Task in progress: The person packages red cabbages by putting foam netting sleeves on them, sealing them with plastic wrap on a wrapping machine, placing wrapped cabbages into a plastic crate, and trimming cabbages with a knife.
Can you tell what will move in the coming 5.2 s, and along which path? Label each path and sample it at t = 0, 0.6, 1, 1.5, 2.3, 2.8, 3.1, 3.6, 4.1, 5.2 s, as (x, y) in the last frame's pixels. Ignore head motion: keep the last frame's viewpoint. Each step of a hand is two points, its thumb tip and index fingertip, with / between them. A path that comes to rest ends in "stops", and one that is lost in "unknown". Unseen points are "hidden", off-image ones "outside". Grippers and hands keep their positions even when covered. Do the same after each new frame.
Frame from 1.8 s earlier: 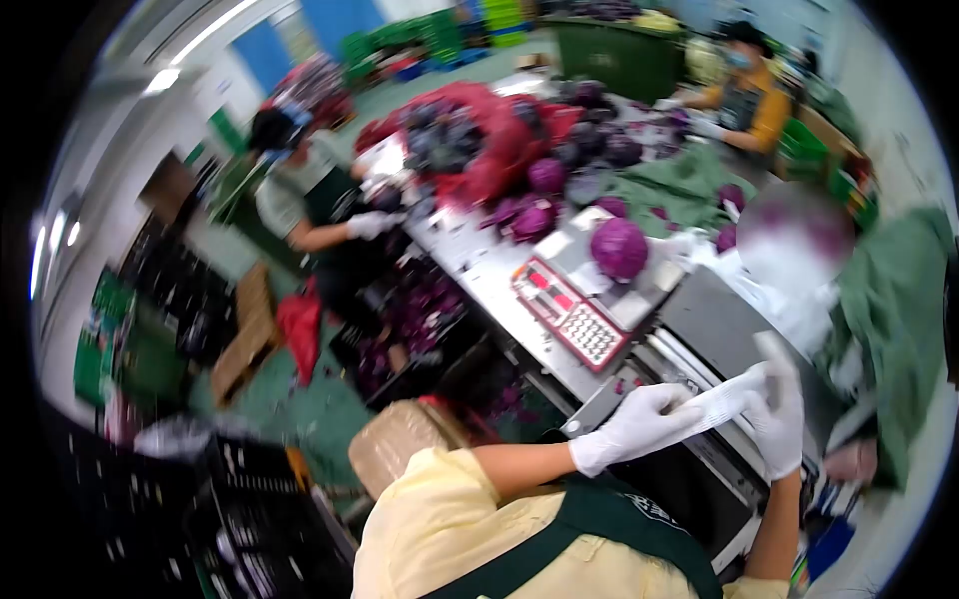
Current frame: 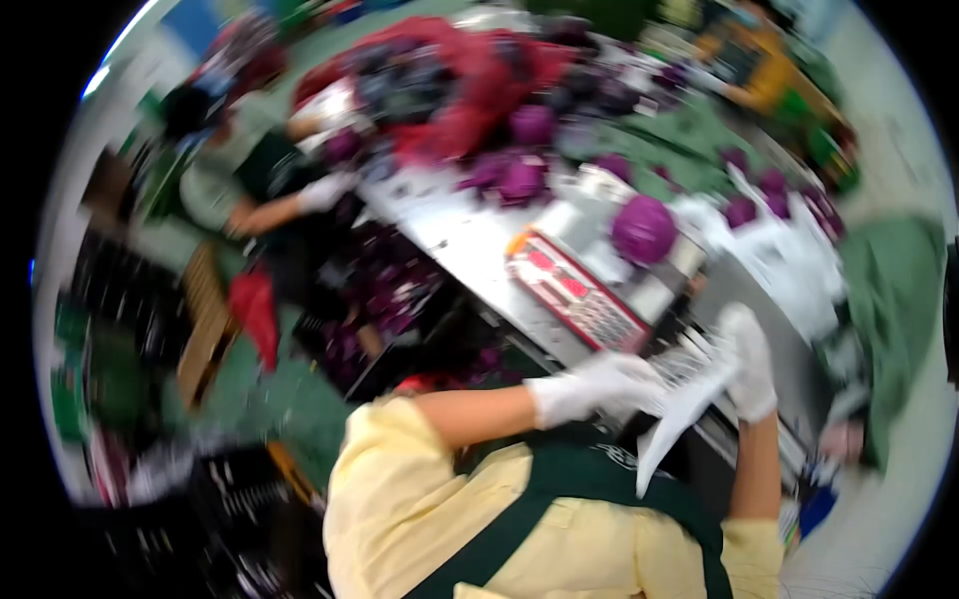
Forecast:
large red cabbage: (643, 231) (620, 217) (589, 287) (657, 411) (821, 386) (816, 330) (817, 332) (827, 344) (827, 344) (741, 491)
white foam net sleeve: (686, 397) (621, 206) (588, 280) (660, 407) (823, 391) (819, 331) (819, 333) (828, 345) (828, 345) (741, 491)
clear plastic wrap sheet: hidden hidden hidden hidden (692, 379) (692, 379) (692, 379) (708, 359) (764, 358) (673, 437)
left hand: (621, 331)/(622, 316) (580, 193)/(578, 197) (558, 238)/(602, 253) (644, 311)/(672, 325) (835, 338)/(836, 345) (816, 285)/(808, 303) (822, 286)/(802, 285) (758, 348)/(787, 348) (860, 338)/(867, 300) (726, 515)/(722, 482)
right hand: (685, 333)/(688, 311) (647, 201)/(635, 204) (667, 242)/(651, 247) (708, 337)/(684, 340) (851, 364)/(839, 352) (844, 316)/(831, 310) (847, 324)/(833, 316) (826, 421)/(819, 413) (902, 376)/(904, 373) (751, 525)/(740, 506)

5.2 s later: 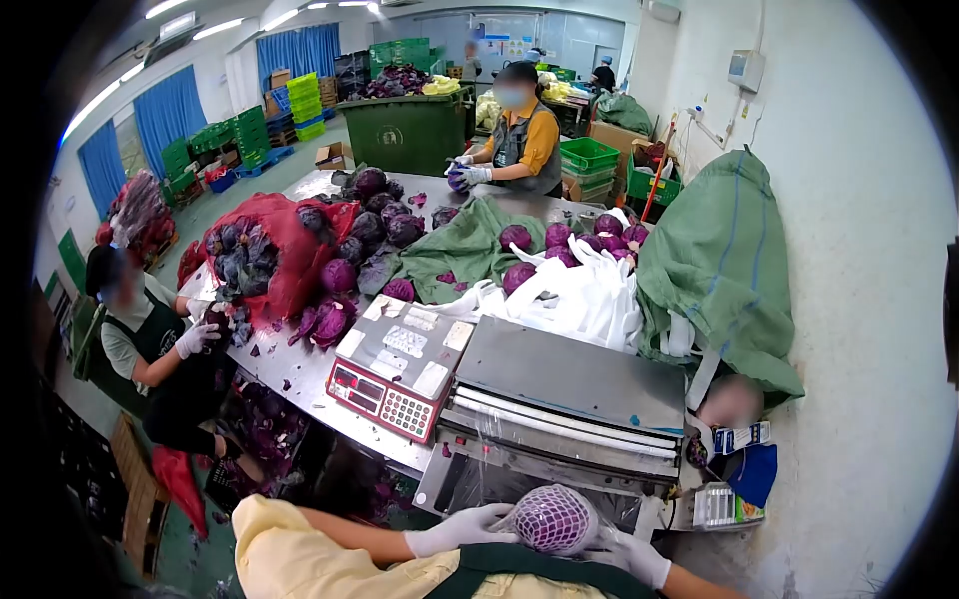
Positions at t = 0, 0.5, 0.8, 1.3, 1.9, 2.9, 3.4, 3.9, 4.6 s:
large red cabbage: (556, 520) (570, 521) (559, 562) (497, 577) (504, 546) outside hidden hidden hidden
white foam net sleeve: (556, 520) (570, 521) (559, 562) (496, 573) (504, 546) outside hidden hidden hidden
clear plastic wrap sheet: (548, 506) (554, 515) (554, 557) (551, 561) (485, 557) outside hidden hidden hidden
small red cabbage: (339, 276) (339, 276) (339, 276) (339, 276) (339, 276) (339, 276) (339, 276) (346, 271) (400, 310)
left hand: (517, 538)/(518, 513) (488, 520)/(488, 523) (527, 565)/(526, 569) (502, 540)/(524, 541) (506, 492)/(551, 527) (694, 591)/(688, 584) (426, 408)/(437, 392) (352, 262)/(323, 256) (394, 297)/(372, 270)
right hand: (596, 551)/(579, 536) (651, 511)/(644, 528) (551, 561)/(546, 562) (463, 520)/(450, 507) (554, 530)/(528, 527) outside (605, 585)/(602, 576) (564, 528)/(536, 535) (550, 497)/(529, 513)

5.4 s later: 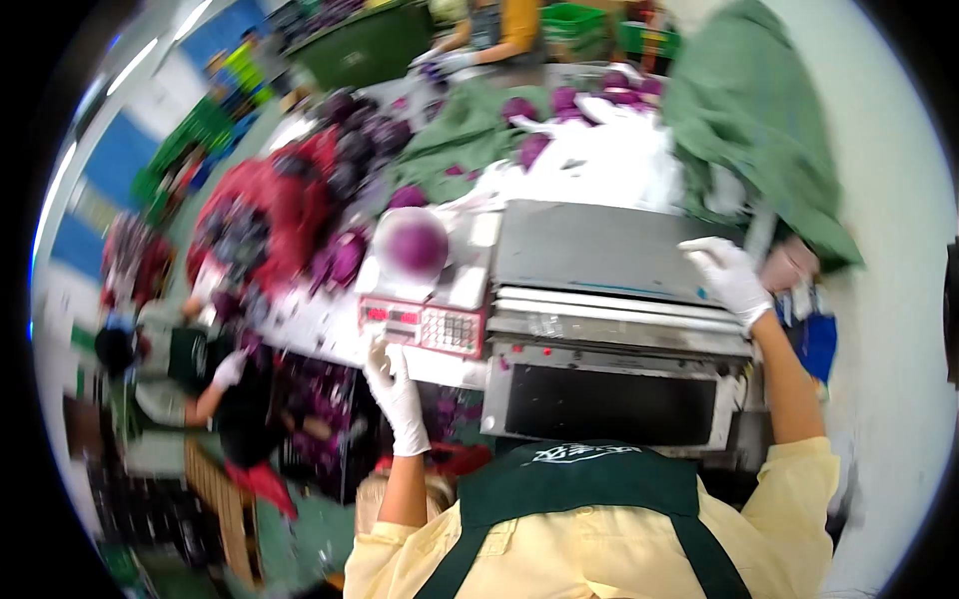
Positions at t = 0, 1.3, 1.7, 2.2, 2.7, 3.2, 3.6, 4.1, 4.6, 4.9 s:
small red cabbage: (415, 246) (415, 246) (415, 246) (415, 246) (415, 246) (415, 246) (415, 246) (424, 270) (421, 386) (491, 434)
white foam net sleeve: hidden (609, 241) (553, 430) (550, 444) (565, 489) (527, 500) (453, 366) (415, 256) (420, 388) (484, 438)
left hand: (397, 351)/(372, 333) (443, 347)/(426, 329) (495, 435)/(491, 376) (529, 458)/(538, 447) (530, 463)/(500, 437) (455, 450)/(442, 439) (433, 400)/(446, 397) (386, 268)/(388, 268) (361, 330)/(401, 321) (419, 367)/(450, 358)
right hand: (696, 255)/(689, 248) (675, 192)/(665, 173) (565, 336)/(553, 333) (544, 388)/(531, 374) (537, 467)/(534, 458) (482, 438)/(469, 421) (455, 292)/(452, 296) (436, 235)/(433, 245) (454, 313)/(447, 322) (524, 372)/(481, 391)

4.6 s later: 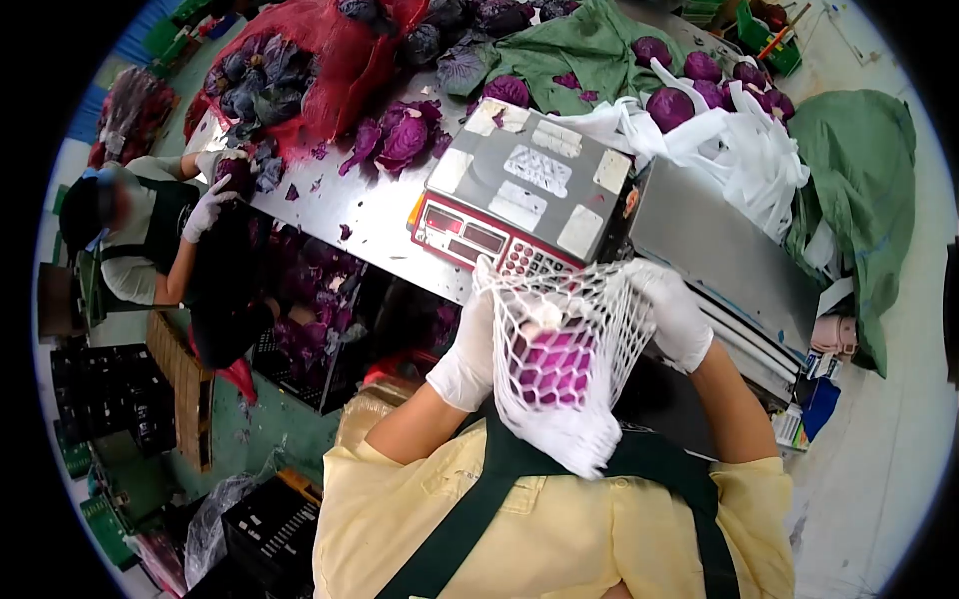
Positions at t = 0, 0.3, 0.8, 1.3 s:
small red cabbage: (553, 356) (652, 445) (809, 343) (791, 277)
white foam net sleeve: (559, 364) (662, 464) (819, 364) (804, 278)
left hand: (485, 255)/(554, 260) (617, 363)/(657, 359) (828, 336)/(826, 313) (825, 239)/(799, 234)
right hand: (628, 274)/(609, 279) (743, 409)/(672, 406) (839, 330)/(833, 320) (813, 257)/(806, 240)

